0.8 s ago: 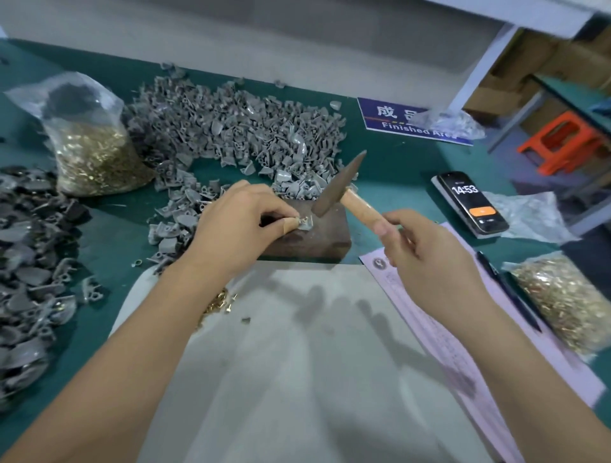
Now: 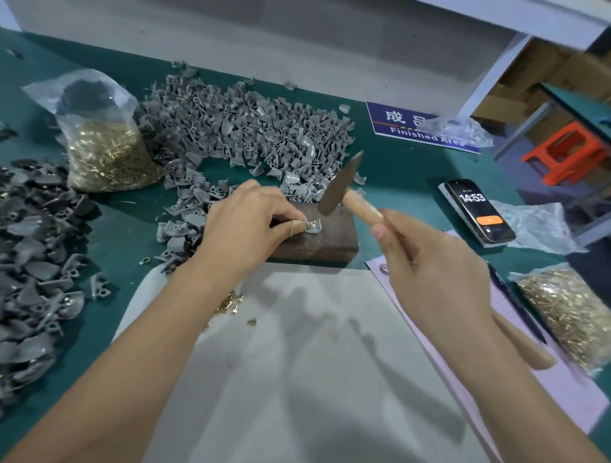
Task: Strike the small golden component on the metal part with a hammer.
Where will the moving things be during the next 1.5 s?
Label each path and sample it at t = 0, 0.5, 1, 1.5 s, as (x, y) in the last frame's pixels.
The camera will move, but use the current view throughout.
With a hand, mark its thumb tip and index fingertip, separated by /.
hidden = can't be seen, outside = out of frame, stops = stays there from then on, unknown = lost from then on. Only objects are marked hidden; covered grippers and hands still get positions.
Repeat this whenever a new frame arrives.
hammer with wooden handle: (368, 212) (371, 220) (394, 290) (411, 379)
small gray metal part with golden pin: (312, 226) (311, 226) (311, 226) (175, 253)
left hand: (308, 220)/(304, 219) (306, 219)/(304, 218) (306, 218)/(304, 217) (196, 237)/(194, 244)
right hand: (383, 224)/(382, 223) (389, 225)/(389, 229) (408, 314)/(396, 277) (314, 314)/(305, 293)

